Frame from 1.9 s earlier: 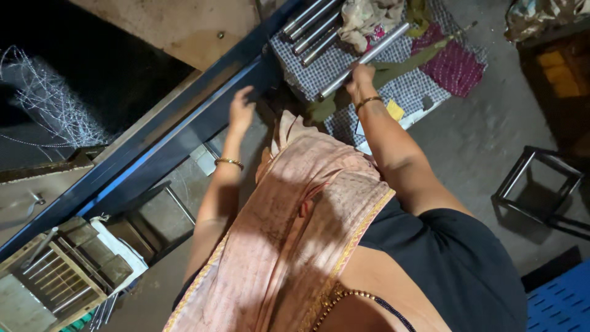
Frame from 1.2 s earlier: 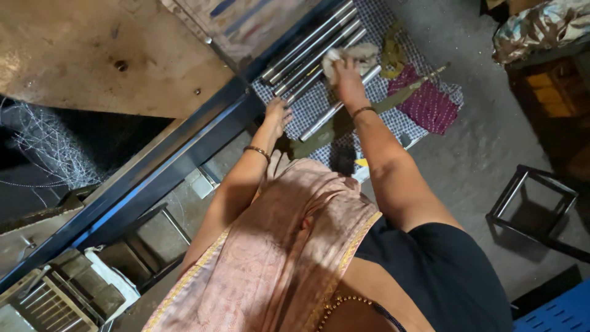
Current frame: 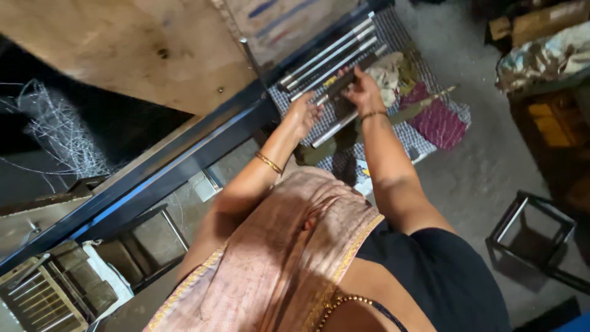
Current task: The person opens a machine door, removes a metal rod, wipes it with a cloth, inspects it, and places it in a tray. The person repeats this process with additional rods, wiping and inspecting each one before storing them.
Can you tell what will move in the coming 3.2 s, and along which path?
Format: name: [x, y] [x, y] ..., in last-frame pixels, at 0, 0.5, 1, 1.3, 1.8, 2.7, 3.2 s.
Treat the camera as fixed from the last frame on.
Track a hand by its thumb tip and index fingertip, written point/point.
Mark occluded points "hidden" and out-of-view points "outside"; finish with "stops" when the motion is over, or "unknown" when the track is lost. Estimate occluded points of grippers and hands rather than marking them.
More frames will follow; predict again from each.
dark metal rod with shiny ends: [348, 78] [316, 110] [261, 130] [234, 135] [157, 80] [40, 0] [51, 3]
left hand: [317, 84]/[322, 91] [254, 138]/[258, 132] [182, 197]/[198, 182] [155, 219]/[164, 207] [59, 214]/[48, 210] outside outside
right hand: [351, 46]/[340, 50] [299, 118]/[300, 107] [235, 167]/[229, 152] [199, 189]/[193, 170] [96, 144]/[93, 115] outside outside

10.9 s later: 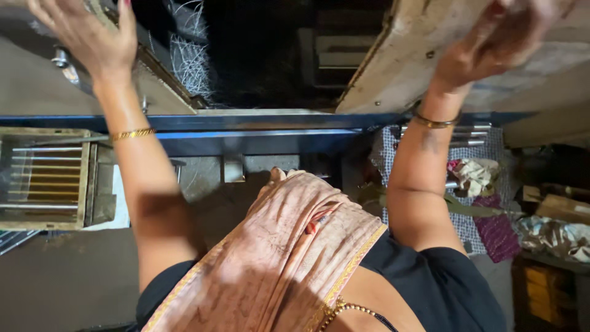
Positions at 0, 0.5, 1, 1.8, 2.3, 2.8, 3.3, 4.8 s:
sliding machine door with metal handle: [69, 69] [66, 52] [72, 66] [125, 40] [195, 37] [217, 43] [205, 20] [205, 20]
left hand: [118, 12]/outside [82, 74]/[34, 51] [89, 73]/[35, 59] [215, 87]/[200, 81] [293, 89]/[290, 86] [318, 87]/[316, 79] [310, 119]/[301, 89] [388, 176]/[397, 171]
right hand: [511, 10]/outside outside [497, 9]/outside [409, 14]/outside [408, 23]/outside [408, 22]/outside unknown

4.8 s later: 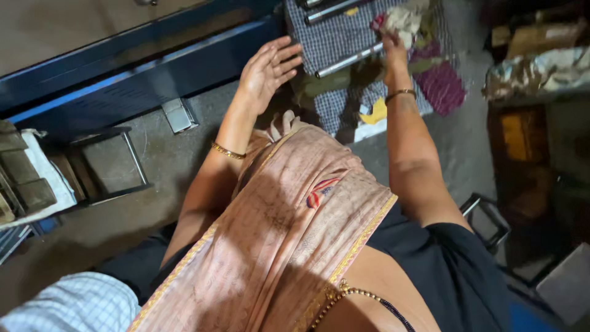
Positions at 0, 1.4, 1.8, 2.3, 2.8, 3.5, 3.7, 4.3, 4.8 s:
beige and pink rag: [399, 24] [330, 31] [291, 41] [309, 32] [300, 52] [248, 36] [265, 28] [302, 37] [280, 54]
left hand: [273, 46]/[289, 38] [318, 53]/[314, 20] [301, 26]/[300, 18] [248, 28]/[244, 30] [289, 15]/[304, 9] outside/[256, 2] [255, 1]/outside [289, 21]/[310, 20] [257, 27]/[275, 23]
right hand: [381, 24]/[386, 12] outside [310, 40]/[301, 30] outside [301, 26]/[281, 34] [288, 60]/[278, 37] [287, 52]/[291, 3] [276, 50]/[275, 21] [285, 78]/[279, 67]

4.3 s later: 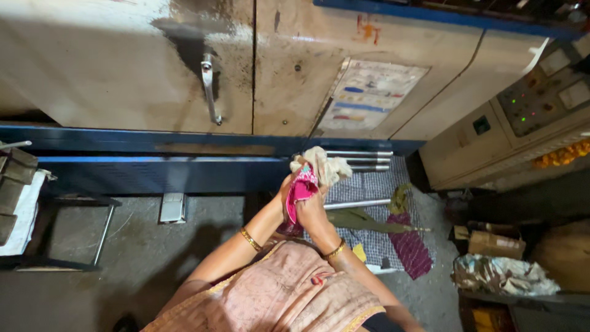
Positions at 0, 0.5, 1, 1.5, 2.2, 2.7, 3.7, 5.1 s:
polished silver metal rod: [356, 204] [356, 204] [354, 207] [354, 207] [374, 218] [318, 195] [169, 248] [148, 229]
beige and pink rag: [312, 182] [293, 186] [276, 186] [277, 175] [271, 184] [279, 206] [135, 199] [154, 228]
left hand: [306, 169]/[320, 173] [282, 166]/[294, 168] [262, 168]/[273, 168] [270, 168]/[278, 166] [281, 167]/[286, 165] [288, 187]/[292, 185] [106, 178]/[126, 174] [114, 205]/[135, 194]
right hand: [291, 183]/[297, 166] [291, 204]/[290, 195] [332, 197]/[339, 200] [329, 199]/[359, 199] [368, 210]/[363, 212] [318, 239]/[326, 213] [201, 286]/[196, 254] [247, 251]/[218, 231]

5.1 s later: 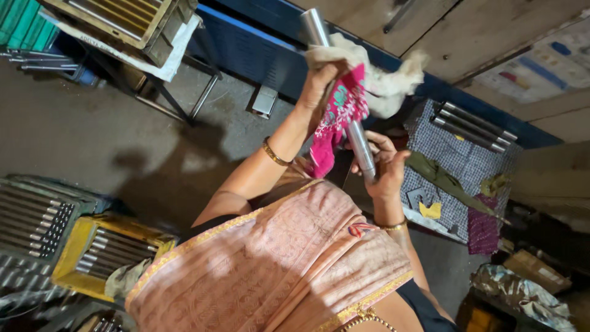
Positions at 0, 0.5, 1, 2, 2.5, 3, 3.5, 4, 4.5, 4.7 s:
polished silver metal rod: [341, 97] [376, 75] [366, 101] [335, 125] [291, 86] [316, 102] [362, 70] [381, 72] [404, 85] [412, 89]
beige and pink rag: [353, 97] [386, 152] [361, 158] [349, 183] [390, 146] [337, 162] [379, 146] [423, 164] [456, 178] [456, 178]
left hand: [339, 62]/[350, 61] [408, 162]/[411, 145] [368, 153]/[371, 136] [332, 90]/[324, 102] [284, 62]/[282, 80] [350, 113]/[340, 116] [394, 69]/[381, 77] [385, 54]/[383, 59] [411, 71]/[404, 76] [420, 83]/[415, 84]
right hand: [406, 152]/[369, 128] [450, 155]/[430, 97] [383, 154]/[356, 142] [355, 189]/[345, 160] [365, 167]/[381, 141] [334, 176]/[338, 162] [379, 162]/[387, 151] unknown

